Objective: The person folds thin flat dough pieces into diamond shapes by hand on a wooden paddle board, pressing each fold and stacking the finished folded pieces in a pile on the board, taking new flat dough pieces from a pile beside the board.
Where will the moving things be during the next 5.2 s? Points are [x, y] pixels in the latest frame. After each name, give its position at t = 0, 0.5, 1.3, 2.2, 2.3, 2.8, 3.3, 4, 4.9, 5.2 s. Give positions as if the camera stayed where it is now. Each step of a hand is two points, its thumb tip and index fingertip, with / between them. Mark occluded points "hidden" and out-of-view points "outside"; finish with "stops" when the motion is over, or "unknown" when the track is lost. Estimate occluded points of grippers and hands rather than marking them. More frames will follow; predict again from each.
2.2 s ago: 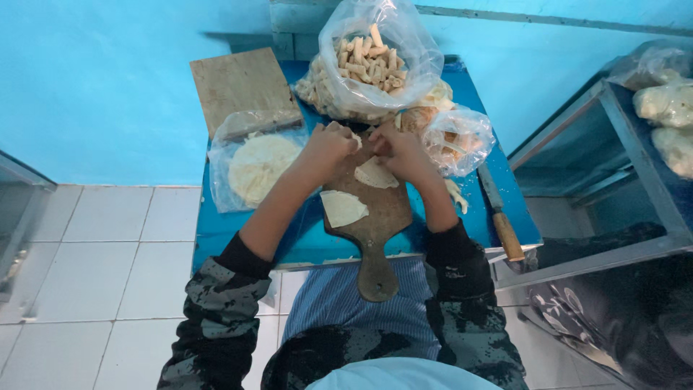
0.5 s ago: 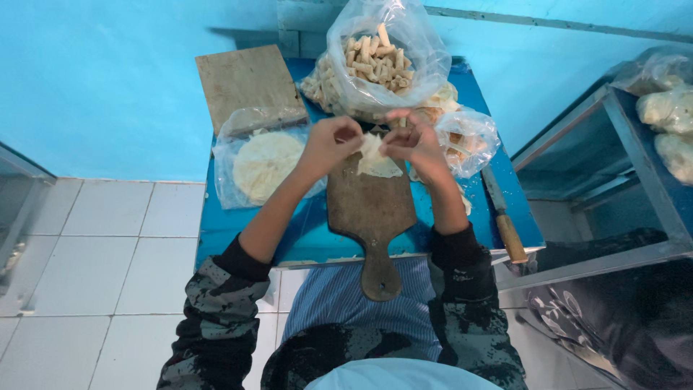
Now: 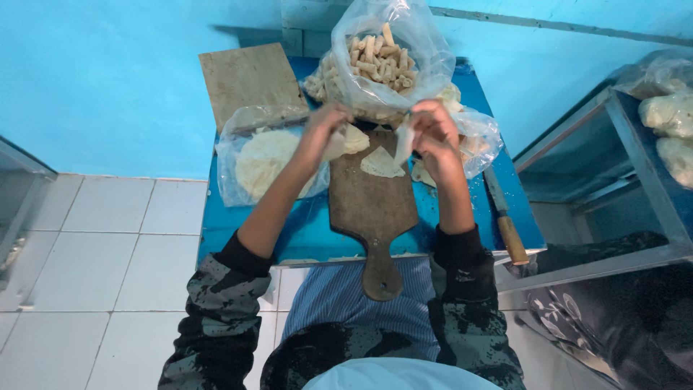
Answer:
thin triangular dough wrapper: [335, 146] [387, 142] [379, 167] [376, 170] [377, 170] [379, 168] [379, 168] hidden hidden hidden
torn dough wrapper scrap: [404, 142] [425, 177] [425, 177] hidden hidden hidden hidden hidden hidden hidden
thin triangular dough wrapper: hidden hidden hidden hidden hidden hidden [360, 143] [383, 166] [381, 187] [381, 189]
left hand: [343, 112]/[351, 117] [371, 152]/[366, 143] [358, 166]/[366, 159] [349, 179]/[352, 179] [352, 175]/[353, 176] [360, 165]/[360, 157] [363, 151]/[366, 138] [375, 166]/[373, 159] [355, 185]/[359, 183] [358, 171]/[359, 170]
right hand: [420, 146]/[415, 110] [408, 144]/[406, 122] [398, 166]/[392, 151] [398, 187]/[395, 165] [399, 183]/[396, 162] [394, 160]/[394, 141] [377, 152]/[376, 132] [396, 165]/[396, 142] [394, 176]/[388, 157] [386, 177]/[382, 161]

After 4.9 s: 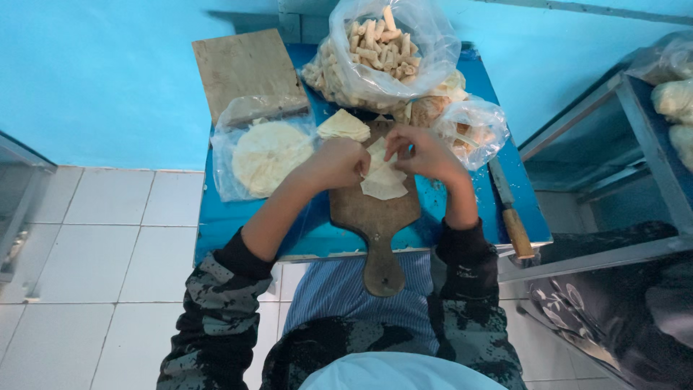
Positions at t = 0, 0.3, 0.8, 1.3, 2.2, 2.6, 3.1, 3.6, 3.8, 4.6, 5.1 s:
thin triangular dough wrapper: hidden hidden hidden hidden [349, 128] [310, 94] [378, 148] [378, 180] [379, 182] stops
thin triangular dough wrapper: hidden hidden hidden hidden hidden hidden hidden hidden hidden [352, 131] [321, 96]
left hand: [356, 177]/[360, 175] [359, 162]/[359, 162] [362, 191]/[352, 181] [356, 182]/[355, 180] [348, 121]/[345, 121] [303, 73]/[307, 79] [368, 148]/[365, 140] [358, 188]/[364, 184] [358, 188]/[365, 186] [349, 129]/[344, 128] [315, 84]/[321, 88]
right hand: [395, 167]/[390, 148] [387, 168]/[383, 152] [386, 166]/[382, 150] [388, 164]/[383, 146] [374, 156]/[362, 135] [370, 154]/[364, 134] [393, 148]/[394, 119] [409, 185]/[386, 179] [408, 194]/[385, 183] [374, 152]/[364, 129] [367, 146]/[369, 117]

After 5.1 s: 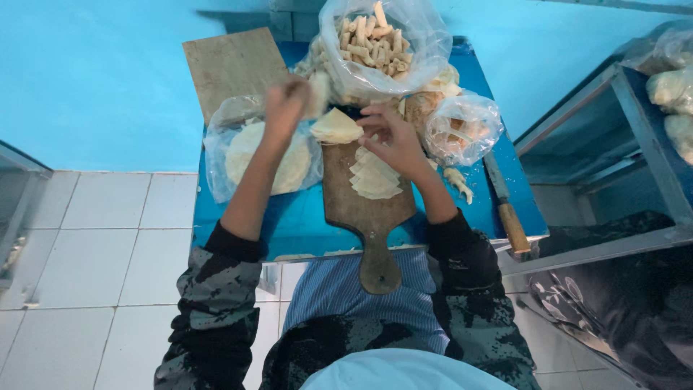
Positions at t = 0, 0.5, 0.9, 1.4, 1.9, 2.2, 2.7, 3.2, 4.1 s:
thin triangular dough wrapper: [315, 94] [374, 156] [377, 190] [374, 201] stops
thin triangular dough wrapper: hidden hidden hidden hidden [355, 131] [352, 131] [319, 95] [379, 133] [392, 238]
left hand: [308, 83]/[314, 86] [358, 167]/[357, 159] [354, 194]/[361, 192] [343, 131]/[340, 123] [353, 131]/[348, 130] [349, 128]/[347, 125] [308, 76]/[307, 75] [368, 137]/[367, 134] [382, 241]/[379, 237]
right hand: [362, 143]/[363, 114] [393, 166]/[380, 137] [400, 191]/[378, 186] [380, 148]/[375, 127] [380, 141]/[374, 116] [377, 144]/[369, 118] [375, 152]/[360, 127] [378, 146]/[393, 119] [403, 251]/[422, 229]

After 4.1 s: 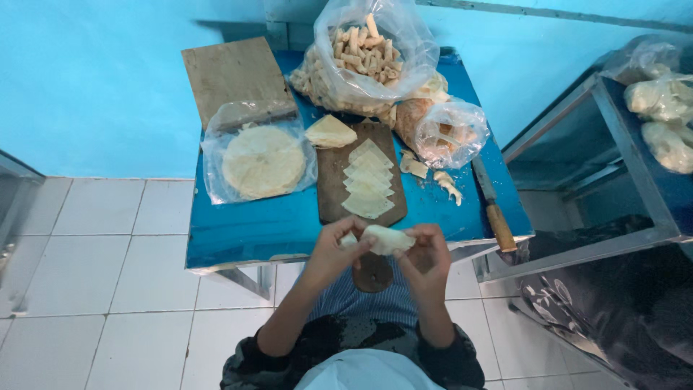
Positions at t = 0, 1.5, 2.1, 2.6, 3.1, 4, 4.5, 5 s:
thin triangular dough wrapper: [384, 239] [374, 234] [370, 220] stops
left hand: [376, 243]/[373, 239] [372, 242]/[373, 221] [343, 234]/[353, 229] [339, 245]/[350, 231] [339, 238]/[344, 219] [359, 245]/[361, 220] stops
right hand: [396, 252]/[414, 231] [390, 232]/[400, 198] [392, 233]/[391, 222] [449, 222]/[442, 197] [443, 217]/[432, 200] [397, 206]/[376, 185] [464, 207]/[448, 186] [455, 208]/[440, 193]

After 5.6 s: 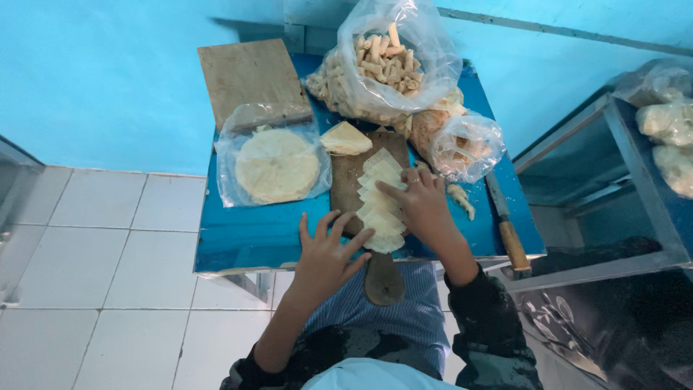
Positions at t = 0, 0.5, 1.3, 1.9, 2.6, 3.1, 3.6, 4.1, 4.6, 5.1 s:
right hand: [404, 204]/[381, 184] [411, 184]/[392, 163] [472, 216]/[457, 198] [405, 174]/[385, 146] [414, 180]/[400, 166] [408, 190]/[385, 169] [411, 205]/[397, 184] [410, 222]/[392, 204] [473, 166]/[486, 152] [463, 142]/[480, 130]

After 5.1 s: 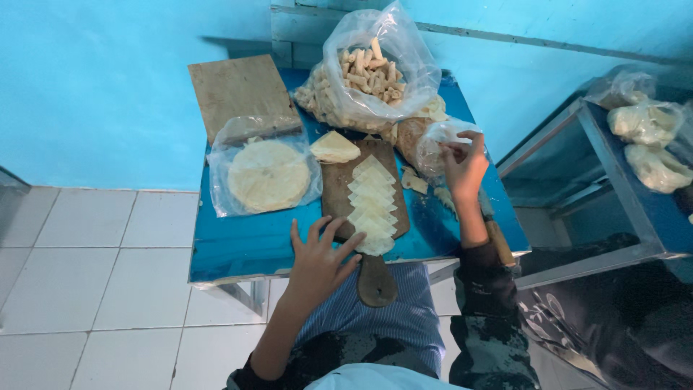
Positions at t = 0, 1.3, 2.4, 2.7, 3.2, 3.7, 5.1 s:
small clear plastic spoon: [447, 148] [393, 238] [406, 228] [472, 174] hidden hidden hidden
left hand: [358, 258]/[362, 235] [348, 247]/[349, 237] [354, 248]/[357, 243] [361, 247]/[362, 237] [360, 255]/[365, 249] stops
right hand: [448, 148]/[463, 136] [420, 240]/[442, 231] [438, 236]/[462, 235] [497, 182]/[517, 179] [396, 245]/[414, 225] [380, 252]/[412, 230] [383, 259]/[386, 239]

